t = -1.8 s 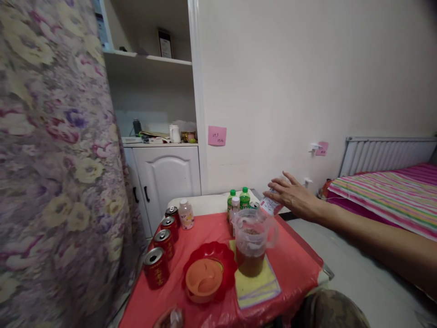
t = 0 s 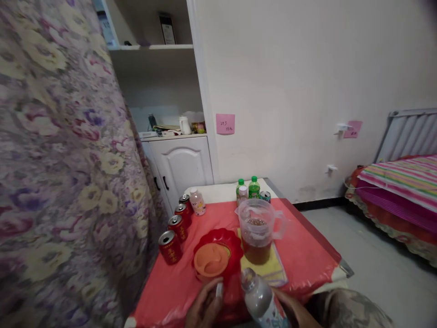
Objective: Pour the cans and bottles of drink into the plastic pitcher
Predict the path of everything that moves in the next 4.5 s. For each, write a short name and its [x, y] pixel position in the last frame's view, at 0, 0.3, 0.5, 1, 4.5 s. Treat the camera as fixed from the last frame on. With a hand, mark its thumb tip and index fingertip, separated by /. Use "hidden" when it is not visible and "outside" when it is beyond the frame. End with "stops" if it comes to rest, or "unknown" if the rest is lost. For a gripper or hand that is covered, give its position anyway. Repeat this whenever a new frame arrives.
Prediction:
clear plastic bottle with fruit label: [264, 303] [262, 308] [260, 310] [259, 317] [226, 272]
white bottle cap: hidden [235, 284] [239, 286] [239, 295] [204, 249]
right hand: outside/[260, 289] outside/[253, 295] outside/[256, 295] unknown

